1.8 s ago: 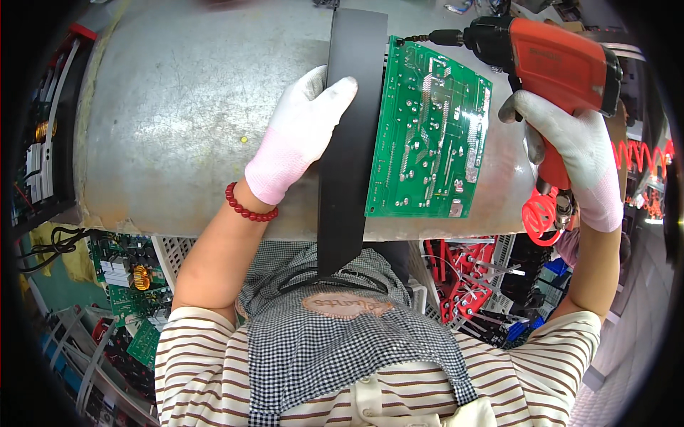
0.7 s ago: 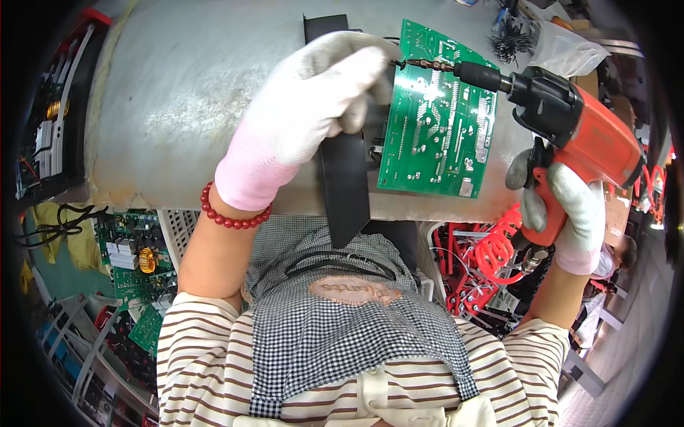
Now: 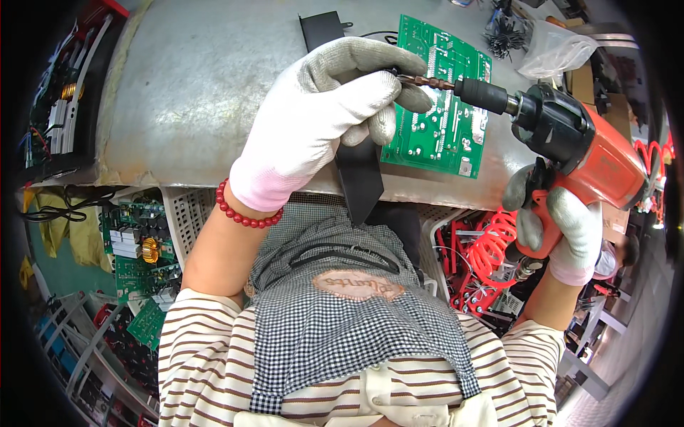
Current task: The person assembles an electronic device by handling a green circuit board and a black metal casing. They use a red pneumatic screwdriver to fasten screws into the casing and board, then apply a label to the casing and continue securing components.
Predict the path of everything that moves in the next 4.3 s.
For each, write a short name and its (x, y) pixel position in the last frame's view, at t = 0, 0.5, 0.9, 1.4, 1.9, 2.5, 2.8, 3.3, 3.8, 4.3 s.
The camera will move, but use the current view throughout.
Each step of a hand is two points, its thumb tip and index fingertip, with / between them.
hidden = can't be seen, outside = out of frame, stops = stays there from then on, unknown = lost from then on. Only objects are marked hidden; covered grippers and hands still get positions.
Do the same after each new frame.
red pneumatic screwdriver: (582, 149) (575, 157) (563, 153) (514, 62) (506, 65) (516, 71) (532, 61) (532, 34) (500, 2) (517, 2)
green circuit board: (441, 102) (441, 102) (441, 102) (441, 102) (427, 95) (430, 98) stops
narrow black metal panel: (349, 133) (349, 133) (349, 133) (338, 113) (335, 110) (354, 101) (356, 101) (360, 102) (360, 102) (354, 90)
small black screw: (395, 76) (394, 83) (402, 78) outside (403, 2) (405, 12) (418, 23) (413, 17) (405, 15) hidden
left hand: (387, 80)/(409, 61) (388, 89)/(413, 66) (397, 77)/(414, 73) (320, 68)/(299, 58) (348, 46)/(347, 53) (364, 47)/(363, 45) (366, 47)/(365, 48) (369, 46)/(372, 47) (368, 47)/(372, 43) (358, 51)/(361, 44)
right hand: (552, 192)/(538, 154) (550, 199)/(526, 165) (541, 184)/(519, 163) (499, 68)/(478, 73) (494, 72)/(464, 82) (511, 80)/(487, 76) (520, 77)/(512, 78) (518, 68)/(517, 79) (490, 34)/(502, 38) (510, 53)/(508, 67)

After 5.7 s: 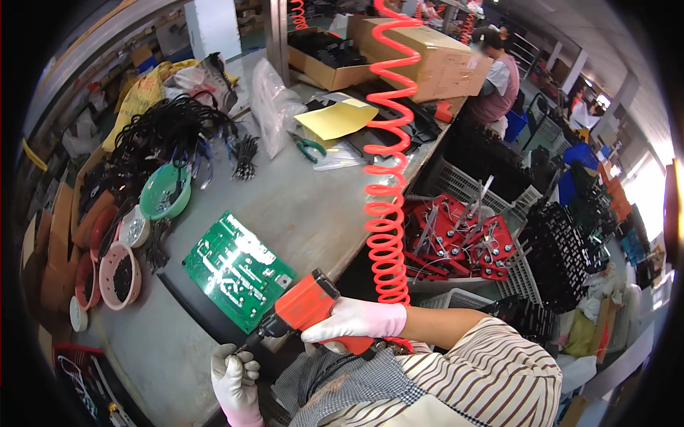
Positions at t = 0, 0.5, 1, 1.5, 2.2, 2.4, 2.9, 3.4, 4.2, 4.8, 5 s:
red pneumatic screwdriver: (306, 306) (302, 313) (309, 250) (265, 242) (270, 244) (282, 240) (310, 241) (280, 253) (311, 181) (305, 180) (314, 184)
narrow black metal panel: (205, 313) (205, 313) (205, 313) (225, 332) (228, 335) (228, 332) (228, 329) (226, 321) (224, 311) (214, 326) (200, 324)
small black screw: hidden hidden (229, 299) hidden hidden hidden (249, 328) (241, 334) (241, 329) (241, 329) hidden
left hand: (228, 354)/(231, 349) (230, 359)/(236, 357) (203, 358)/(198, 349) (245, 335)/(251, 327) (248, 335)/(253, 332) (248, 332)/(253, 328) (249, 328)/(256, 327) (247, 323)/(255, 319) (225, 322)/(241, 317) (214, 330)/(223, 326) (205, 332)/(213, 327)
right hand: (303, 336)/(308, 342) (300, 345)/(302, 343) (293, 293)/(299, 300) (252, 279)/(254, 281) (255, 282)/(257, 283) (266, 286)/(273, 290) (323, 297)/(306, 296) (281, 308)/(259, 295) (297, 217)/(296, 212) (296, 204)/(299, 180) (286, 264)/(281, 244)

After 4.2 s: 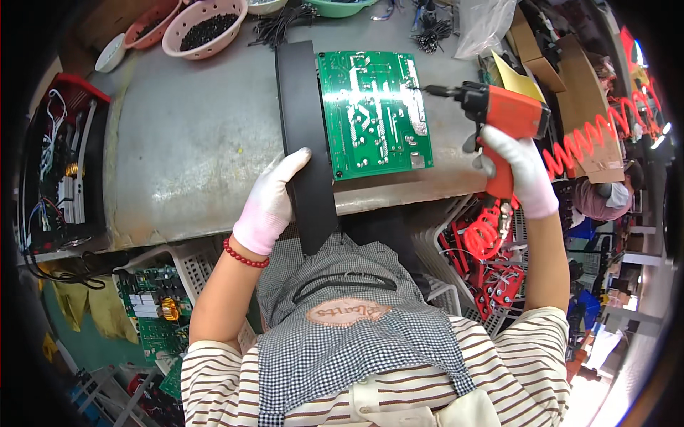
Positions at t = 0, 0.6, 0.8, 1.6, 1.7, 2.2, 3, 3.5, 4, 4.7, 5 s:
red pneumatic screwdriver: (504, 113) (476, 102) (481, 111) stops
green circuit board: (374, 112) (374, 112) (369, 111) (255, 110) (306, 130) (256, 112) stops
narrow black metal panel: (306, 139) (269, 146) (252, 133) (170, 172) (204, 213) (190, 152) stops
black metal casing with fan grille: hidden hidden hidden (429, 336) (429, 336) (427, 338) (427, 347) (508, 331) (533, 206) (366, 104) (373, 103)
left hand: (301, 151)/(322, 160) (278, 150)/(291, 153) (263, 144)/(276, 146) (264, 102)/(266, 51) (351, 142)/(364, 94) (408, 219)/(432, 182) (399, 264)/(419, 241) (443, 325)/(477, 292) (480, 260)/(485, 214) (338, 49)/(334, 50) (357, 68)/(325, 65)
right hand: (489, 129)/(481, 122) (466, 113)/(479, 98) (426, 153)/(426, 130) (482, 299)/(483, 295) (508, 323)/(505, 321) (450, 335)/(455, 339) (450, 331)/(448, 328) (550, 316)/(539, 307) (622, 134)/(606, 127) (526, 117)/(534, 114) (529, 105)/(536, 101)

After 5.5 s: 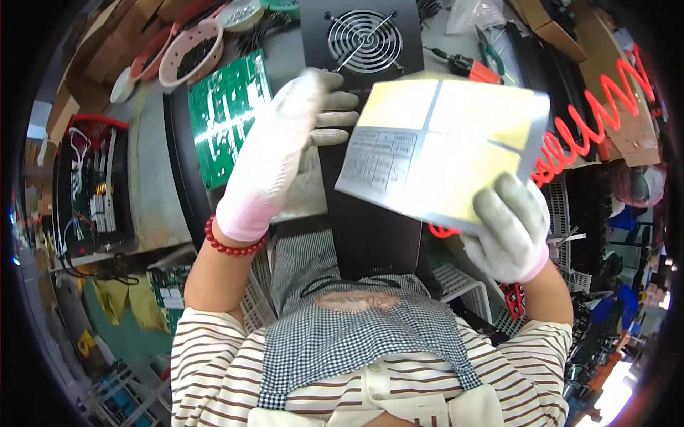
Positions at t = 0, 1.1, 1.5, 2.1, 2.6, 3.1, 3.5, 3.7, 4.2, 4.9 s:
yellow label backing sheet: (444, 149) (361, 262) (353, 252) (351, 250) (354, 251) (346, 276) (383, 293) (382, 286) (384, 279) (386, 274)
silver printed label: (379, 160) (368, 217) (359, 211) (354, 207) (348, 218) (319, 295) (412, 144) (385, 151) (380, 154) (380, 154)
left hand: (319, 74)/(333, 78) (351, 219)/(356, 178) (338, 207)/(344, 194) (326, 190)/(338, 190) (358, 249)/(369, 217) (352, 237)/(368, 251) (358, 277)/(360, 263) (356, 269)/(355, 263) (357, 260)/(356, 254) (357, 255)/(358, 248)
right hand: (472, 220)/(465, 196) (396, 237)/(384, 204) (383, 214)/(387, 195) (385, 201)/(378, 190) (375, 221)/(371, 210) (354, 303)/(342, 287) (424, 143)/(425, 137) (396, 143)/(399, 133) (390, 145)/(392, 135) (390, 145)/(395, 135)

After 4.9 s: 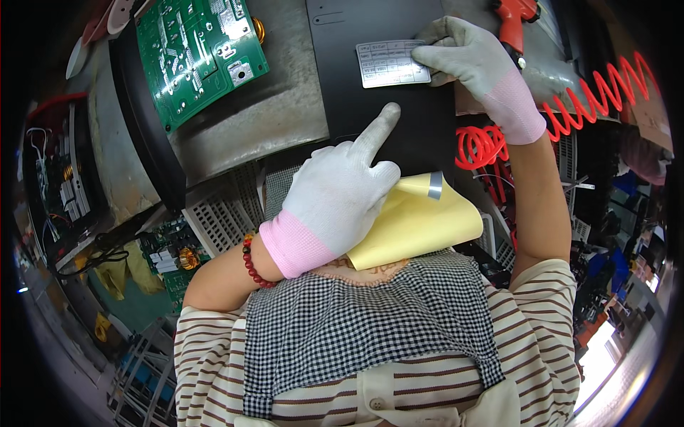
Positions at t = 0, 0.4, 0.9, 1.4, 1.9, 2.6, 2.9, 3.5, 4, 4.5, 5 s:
yellow label backing sheet: (415, 221) (414, 213) (410, 200) (411, 201) (419, 221) (407, 33) (445, 35) (330, 69) (318, 48) (137, 187) (117, 296)
left hand: (372, 191)/(373, 182) (367, 179)/(371, 170) (359, 157)/(366, 150) (358, 157)/(358, 151) (364, 198)/(373, 183) (397, 99)/(374, 25) (365, 183)/(384, 112) (409, 104)/(335, 14) (327, 42)/(357, 30) (140, 183)/(174, 184) (103, 266)/(106, 259)
right hand: (418, 50)/(419, 40) (416, 51)/(417, 41) (413, 51)/(416, 42) (445, 42)/(470, 25) (456, 7)/(403, 14) (363, 162)/(370, 40) (474, 49)/(436, 25) (358, 104)/(370, 78) (348, 159)/(342, 131) (307, 200)/(281, 173) (445, 49)/(454, 17)

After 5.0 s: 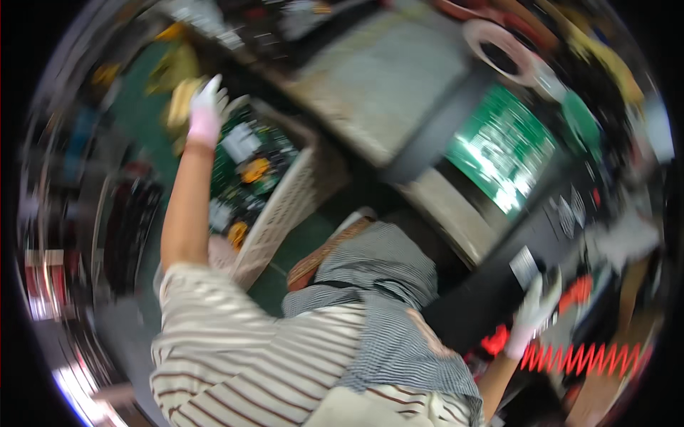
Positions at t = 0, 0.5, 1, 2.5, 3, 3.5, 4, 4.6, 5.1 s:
red pneumatic screwdriver: (576, 292) (576, 292) (576, 292) (580, 288) (553, 345) (557, 335) (557, 333) (533, 345) (538, 338)
black metal casing with fan grille: (540, 243) (534, 243) (598, 272) (547, 265) (547, 276) (544, 271) (549, 275) (544, 263) (542, 254)
silver printed label: (525, 267) (519, 264) (564, 288) (560, 266) (547, 277) (541, 274) (550, 277) (574, 260) (570, 252)
left hand: (217, 79)/(217, 78) (520, 258)/(517, 211) (556, 309)/(573, 271) (560, 270)/(562, 260) (548, 288)/(552, 270) (540, 288)/(543, 271) (550, 286)/(555, 272) (537, 286)/(531, 259) (514, 280)/(514, 271)
right hand: (540, 277)/(556, 267) (576, 224)/(567, 217) unknown

